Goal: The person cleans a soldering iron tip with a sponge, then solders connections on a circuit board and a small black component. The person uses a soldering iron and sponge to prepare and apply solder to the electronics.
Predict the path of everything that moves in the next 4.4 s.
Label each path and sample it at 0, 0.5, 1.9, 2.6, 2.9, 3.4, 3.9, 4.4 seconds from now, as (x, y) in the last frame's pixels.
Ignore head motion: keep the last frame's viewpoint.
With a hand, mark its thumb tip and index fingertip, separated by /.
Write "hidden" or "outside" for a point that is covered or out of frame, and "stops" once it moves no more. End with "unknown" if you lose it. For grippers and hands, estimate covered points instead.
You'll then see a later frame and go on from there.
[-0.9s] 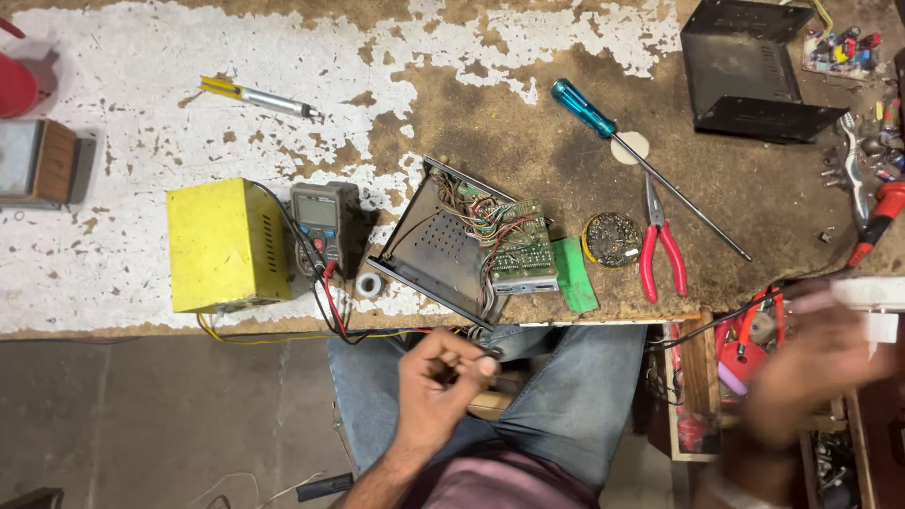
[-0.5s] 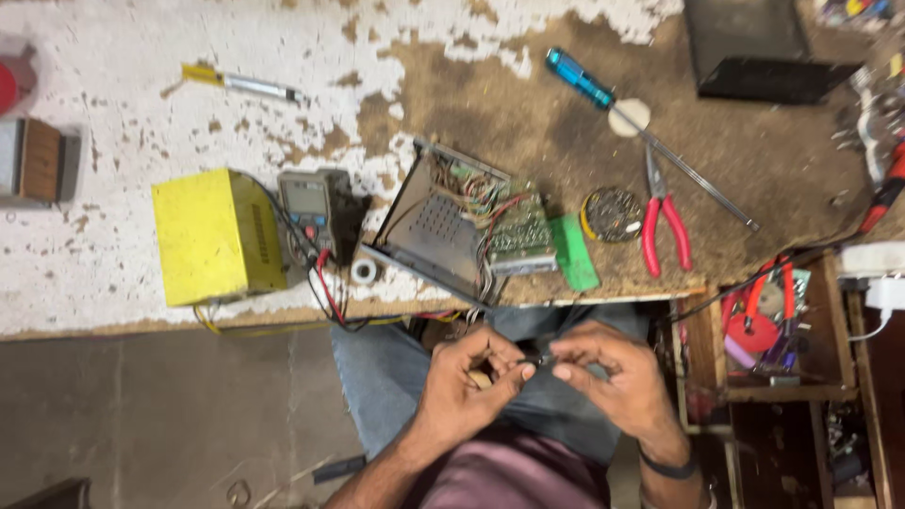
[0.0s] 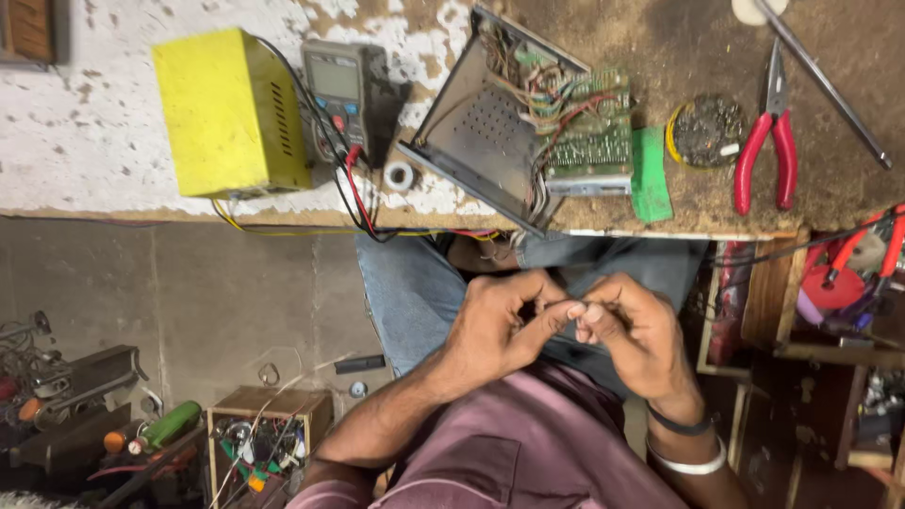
small black electronic component: (577, 303) (580, 286) (583, 293) (584, 297) (577, 289) (579, 291) (579, 290) (607, 298)
left hand: (575, 309)/(564, 309) (562, 284)/(568, 278) (568, 296)/(567, 286) (574, 303)/(570, 283) (572, 301)/(560, 288) (565, 295)/(546, 292) (572, 292)/(560, 295) (582, 296)/(584, 262)
right hand: (591, 305)/(586, 309) (583, 295)/(584, 277) (596, 302)/(602, 287) (590, 308)/(586, 287) (583, 304)/(586, 279) (584, 299)/(589, 274) (586, 292)/(595, 269) (620, 298)/(603, 289)

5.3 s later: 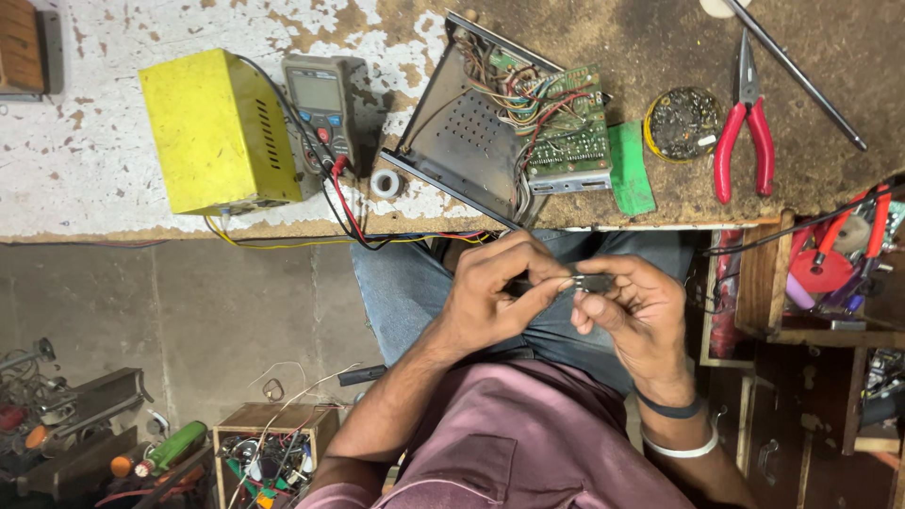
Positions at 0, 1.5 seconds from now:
left hand: (561, 285)/(560, 273) (546, 197)/(554, 57)
right hand: (590, 294)/(585, 267) (590, 145)/(599, 134)

